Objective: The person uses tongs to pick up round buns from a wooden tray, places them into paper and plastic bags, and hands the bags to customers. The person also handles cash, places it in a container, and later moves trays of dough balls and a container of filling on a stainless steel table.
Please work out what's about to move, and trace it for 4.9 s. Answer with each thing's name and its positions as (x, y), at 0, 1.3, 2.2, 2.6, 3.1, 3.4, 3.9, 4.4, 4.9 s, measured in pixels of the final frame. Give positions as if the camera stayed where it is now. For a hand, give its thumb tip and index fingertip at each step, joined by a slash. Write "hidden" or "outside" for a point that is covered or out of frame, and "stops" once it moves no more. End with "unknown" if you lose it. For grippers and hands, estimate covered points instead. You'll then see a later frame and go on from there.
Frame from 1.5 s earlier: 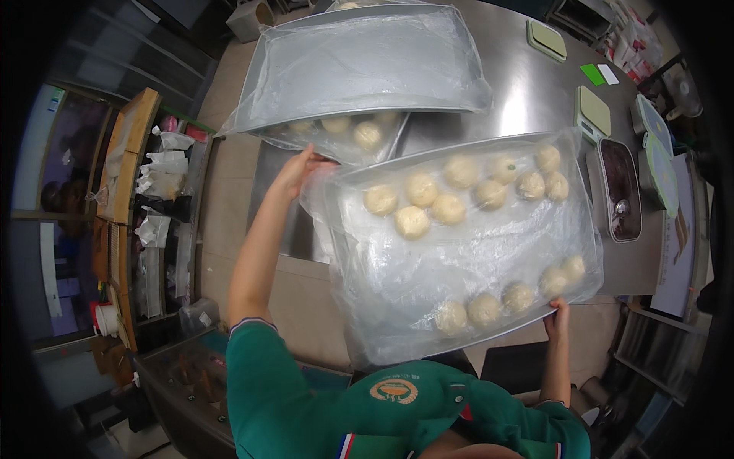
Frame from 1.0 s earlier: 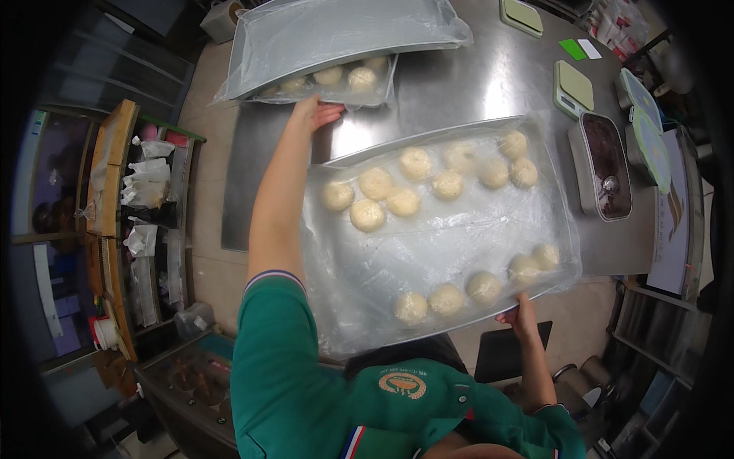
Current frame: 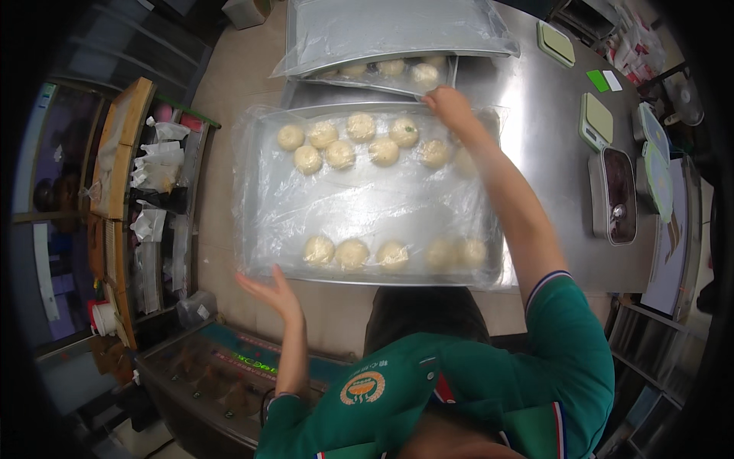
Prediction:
metal tray with two rows of dough balls: (373, 197) (427, 195) (438, 181) stops
clear plastic cover sheet: (365, 193) (424, 195) (405, 123) (423, 132) stops
partly covered metal tray of dough balls: (378, 71) (451, 80) (486, 74) (502, 73) stops
plastic-lined empty metal tray: (390, 28) (491, 44) (546, 76) stops
pale green digital kitchen scale: (596, 120) (596, 120) (596, 120) (596, 120) (589, 129) (568, 183) (563, 184) (569, 184) (569, 184)
steel container of red bean paste: (616, 195) (616, 195) (616, 195) (616, 195) (609, 224) (616, 229) (614, 207) (614, 207) (601, 198)
metal spoon: (617, 217) (617, 217) (617, 217) (617, 217) (617, 217) (617, 217) (633, 208) (639, 216) (625, 178)
left hand: (274, 267)/(238, 273) (369, 287)/(332, 302) (252, 175)/(252, 179) (518, 129)/(517, 109) (586, 144)/(588, 127) (566, 216)/(572, 196) (559, 224)/(571, 212) (606, 207)/(600, 193) (602, 182)/(597, 178)
right hand: (424, 102)/(432, 102) (488, 58)/(483, 51) (515, 96)/(509, 91) (586, 239)/(599, 219) (638, 233)/(637, 227) (644, 217)/(642, 210) (625, 222)/(629, 220) (637, 220)/(636, 217) (623, 198)/(624, 190)

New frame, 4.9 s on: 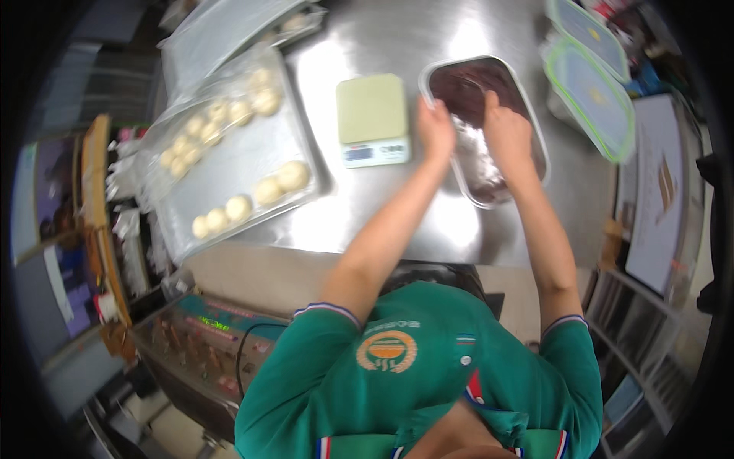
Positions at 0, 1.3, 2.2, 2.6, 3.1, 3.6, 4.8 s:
metal spoon: (476, 87) (474, 151) (479, 176) (486, 168) (470, 151) (485, 157) (473, 149)
left hand: (445, 105)/(441, 100) (439, 103)/(432, 88) (440, 103)/(427, 87) (441, 103)/(430, 87) (439, 102)/(430, 87) (440, 104)/(425, 85) (439, 103)/(423, 84)
right hand: (497, 121)/(497, 108) (503, 148)/(513, 149) (516, 177)/(500, 173) (516, 173)/(501, 169) (500, 168)/(488, 159) (504, 170)/(488, 161) (497, 162)/(487, 162)

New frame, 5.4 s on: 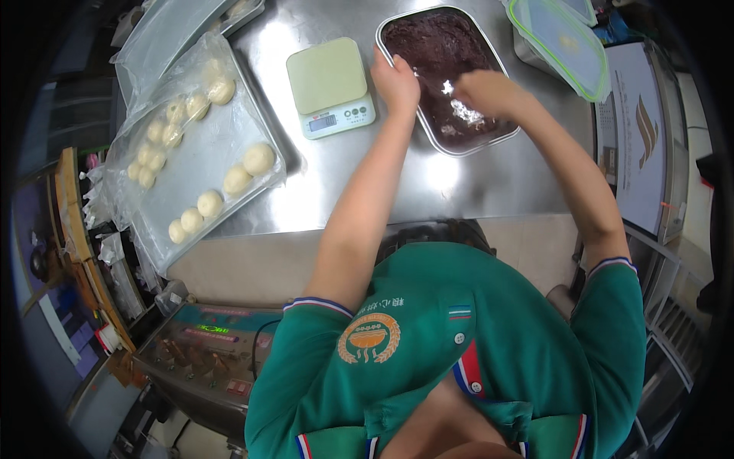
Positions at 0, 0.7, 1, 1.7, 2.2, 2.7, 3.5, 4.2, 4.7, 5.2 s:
metal spoon: (450, 92) (431, 93) (463, 118) (480, 98) (470, 58) (461, 50) (471, 76) (477, 106) (485, 88) (483, 78)
left hand: (398, 59)/(384, 43) (399, 56)/(381, 42) (398, 57)/(381, 42) (396, 58)/(378, 42) (401, 70)/(365, 59) (403, 71)/(366, 59) (398, 67)/(365, 51) (384, 56)/(362, 37) (391, 74)/(359, 58) (386, 56)/(383, 38)
right hand: (462, 100)/(458, 100) (447, 100)/(449, 110) (480, 127)/(478, 124) (500, 122)/(491, 101) (486, 81)/(487, 58) (480, 80)/(478, 54) (495, 82)/(497, 80) (485, 102)/(500, 96) (507, 92)/(509, 89) (510, 104)/(496, 90)

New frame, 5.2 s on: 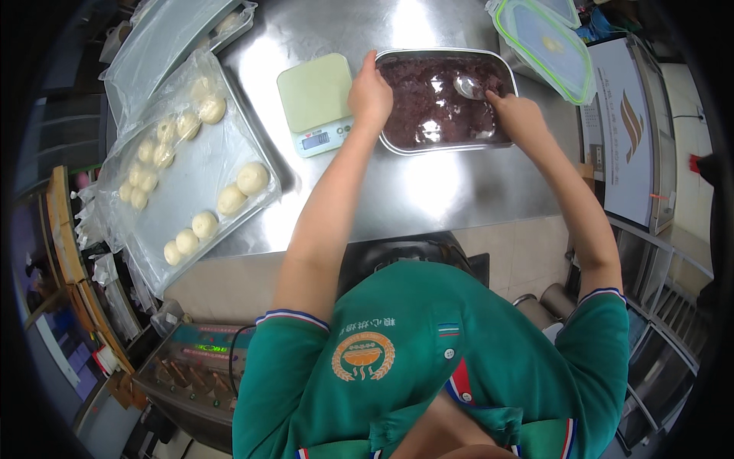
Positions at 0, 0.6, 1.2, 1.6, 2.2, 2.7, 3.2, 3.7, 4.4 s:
metal spoon: (471, 88) (461, 84) (480, 97) (469, 66) (441, 87) (437, 93) (464, 90) (478, 106) (442, 123)
right hand: (499, 113)/(485, 100) (488, 114)/(471, 106) (503, 104)/(488, 98) (493, 103)/(476, 69) (480, 113)/(458, 86) (484, 109)/(451, 86) (489, 104)/(481, 93) (489, 103)/(501, 99) (465, 116)/(478, 115)

